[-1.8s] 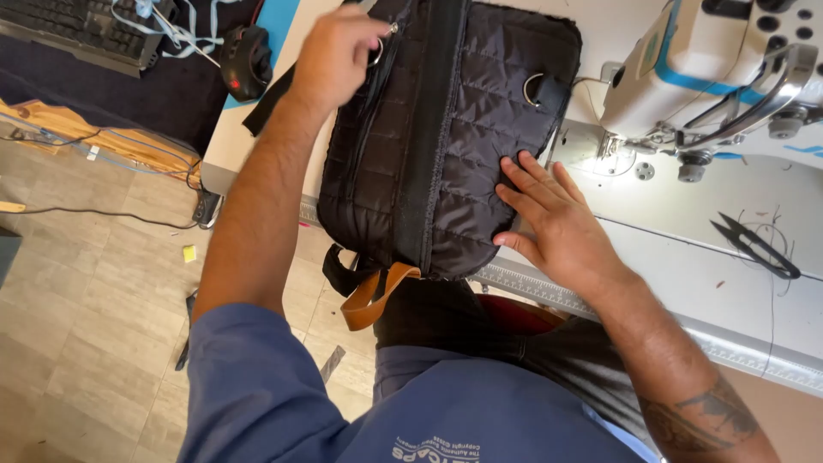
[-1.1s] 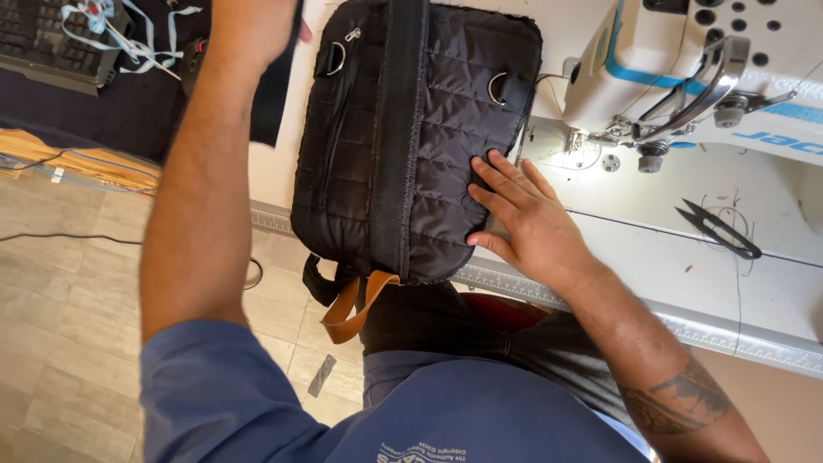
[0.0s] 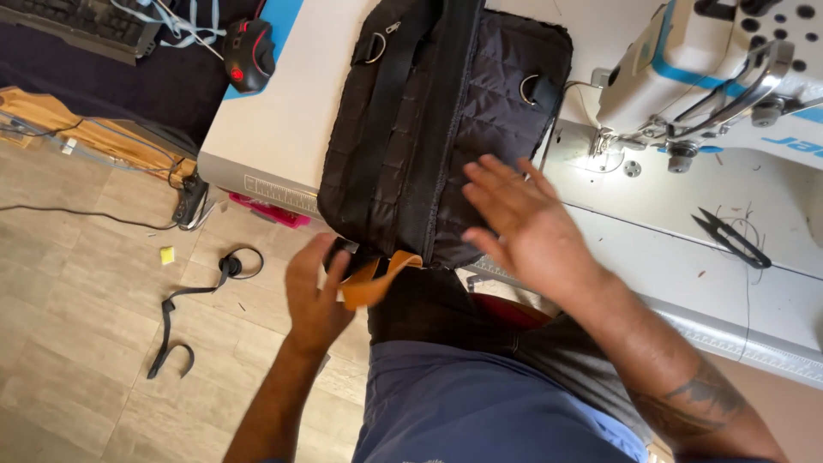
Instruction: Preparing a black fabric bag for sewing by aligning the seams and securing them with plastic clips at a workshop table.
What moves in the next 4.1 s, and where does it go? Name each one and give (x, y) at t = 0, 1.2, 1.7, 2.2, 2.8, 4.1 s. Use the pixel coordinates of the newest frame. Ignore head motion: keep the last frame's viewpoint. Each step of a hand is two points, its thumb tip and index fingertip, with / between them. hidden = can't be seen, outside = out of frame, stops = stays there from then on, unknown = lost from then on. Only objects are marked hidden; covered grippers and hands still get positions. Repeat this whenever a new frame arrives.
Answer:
black quilted bag panel with straps and tan handle: (437, 135) (422, 144) (427, 150) (438, 130) (415, 140) (403, 136)
left hand: (351, 262)/(348, 244) (363, 244)/(370, 238) (388, 249)/(395, 243) (372, 242)/(384, 237) (378, 253)/(359, 234) (414, 24)/(488, 26)
right hand: (460, 239)/(464, 191) (488, 163)/(482, 110) (435, 224)/(427, 125) (446, 250)/(418, 208) (438, 221)/(424, 189) (414, 224)/(434, 189)

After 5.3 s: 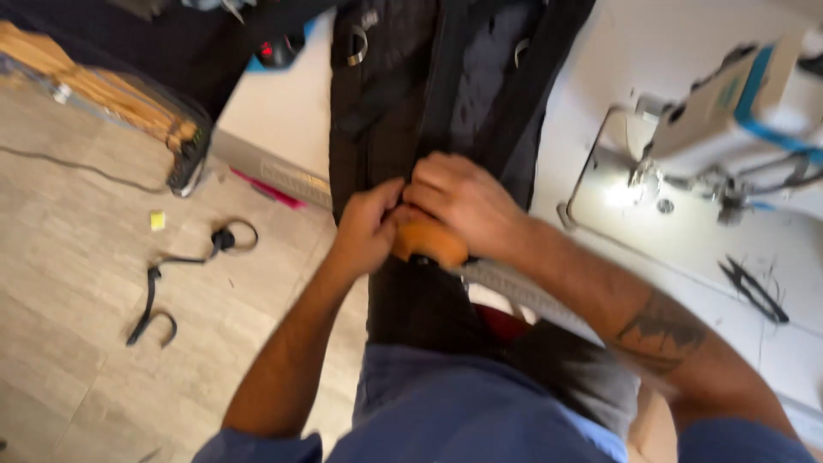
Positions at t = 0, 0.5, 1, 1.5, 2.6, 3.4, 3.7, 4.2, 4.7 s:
black quilted bag panel with straps and tan handle: (437, 116) (445, 135) (446, 143) (427, 121) (407, 106) hidden hidden hidden hidden
left hand: (408, 210)/(407, 188) (413, 197)/(407, 216) (411, 200)/(417, 204) (411, 197)/(417, 187) (424, 310)/(365, 251) unknown
right hand: (399, 209)/(415, 201) (419, 210)/(401, 150) (400, 124)/(417, 83) (406, 82)/(426, 62) (416, 97)/(435, 83) outside/(98, 95) (83, 231)/(83, 188) (29, 296)/(29, 289) unknown

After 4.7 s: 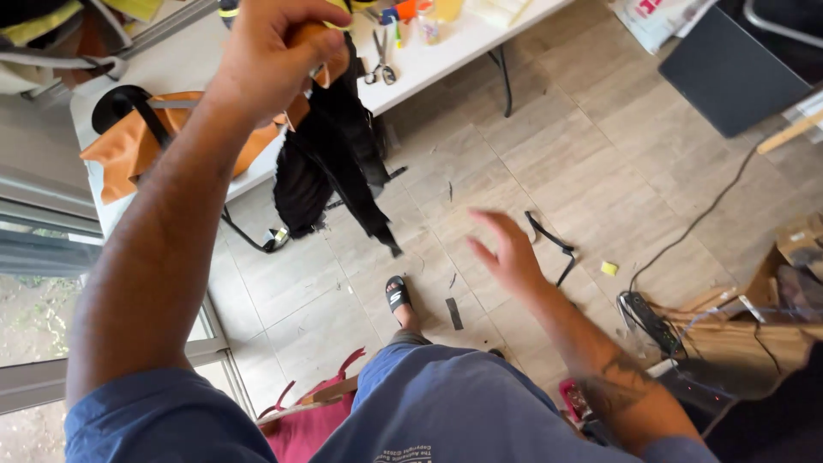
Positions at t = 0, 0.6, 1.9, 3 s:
black quilted bag panel with straps and tan handle: (328, 154) (243, 129) (186, 61) (153, 71)
left hand: (337, 38)/(345, 25) (184, 55)/(183, 23) (186, 34)/(181, 24) (142, 20)/(144, 3)
right hand: (469, 239)/(470, 212) (298, 146)/(298, 137) (197, 8)/(187, 7) (146, 13)/(150, 15)

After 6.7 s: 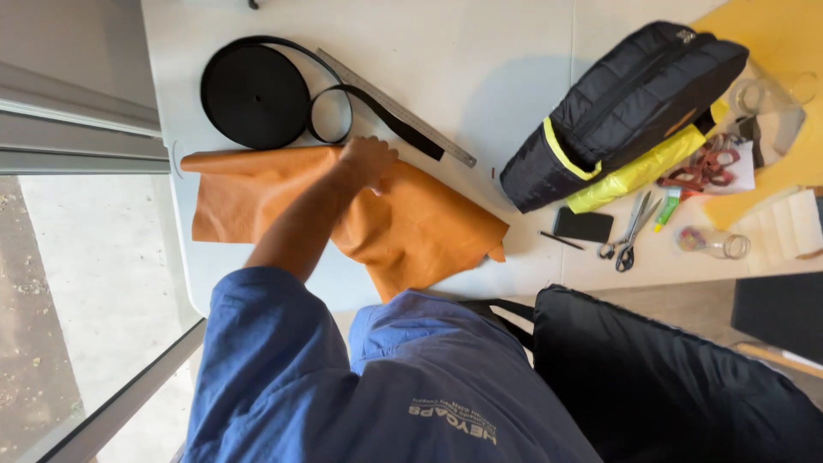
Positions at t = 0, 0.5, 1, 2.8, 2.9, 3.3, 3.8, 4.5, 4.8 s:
black quilted bag panel with straps and tan handle: hidden (652, 380) (639, 460) hidden hidden (509, 144) (529, 158) stops
black backpack body with yellow pockets: (624, 118) (624, 118) (624, 118) (173, 378) (168, 383) (206, 430) (414, 311) (423, 261) (427, 276)
large orange leather sheet: (360, 208) (334, 149) (309, 77) (343, 222) stops
left hand: (380, 196)/(386, 163) (289, 222)/(328, 149) (310, 84)/(318, 40) (82, 416)/(31, 401) (85, 429)/(27, 429) outside/(86, 440) (387, 343)/(373, 313) (377, 237)/(374, 231) (362, 298)/(363, 256)

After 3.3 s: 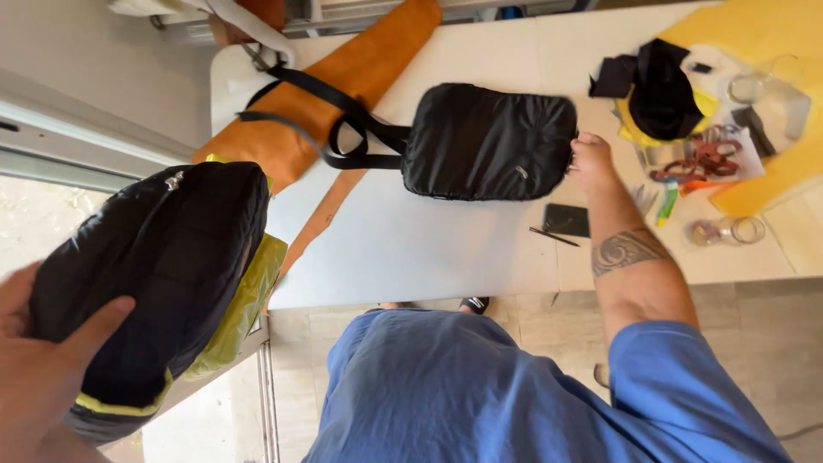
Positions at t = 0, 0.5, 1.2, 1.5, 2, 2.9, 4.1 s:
black backpack body with yellow pockets: (161, 289) (370, 256) (409, 247) (406, 255) (423, 260) (421, 262) (397, 252)
left hand: (125, 299)/(76, 268) (321, 256)/(311, 230) (358, 214)/(351, 205) (331, 253)/(337, 222) (349, 245)/(337, 231) (353, 243)/(341, 255) (323, 282)/(316, 267)
right hand: (572, 137)/(576, 131) (447, 230)/(419, 178) (456, 209)/(462, 201) (464, 245)/(473, 213) (492, 248)/(511, 242) (379, 261)/(392, 230) (367, 265)/(353, 240)

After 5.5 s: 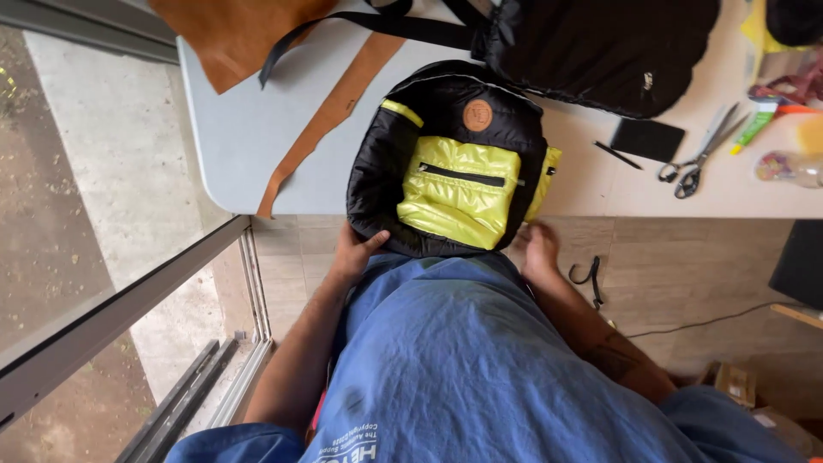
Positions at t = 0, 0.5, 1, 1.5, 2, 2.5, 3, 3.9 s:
black backpack body with yellow pockets: (450, 165) (430, 156) (418, 174) (446, 174) (434, 164) (442, 164) (454, 153) (456, 153)
left hand: (384, 229)/(365, 208) (402, 230)/(362, 200) (462, 227)/(473, 197) (471, 191)/(481, 158) (464, 182)/(480, 128) (365, 169)/(349, 157) (422, 126)/(421, 109) (386, 86)/(382, 73)
right hand: (527, 218)/(530, 222) (480, 195)/(466, 196) (500, 210)/(513, 222) (540, 146)/(558, 138) (520, 130)/(530, 140) (517, 175)/(526, 193) (502, 163)/(515, 176) (428, 118)/(440, 92)

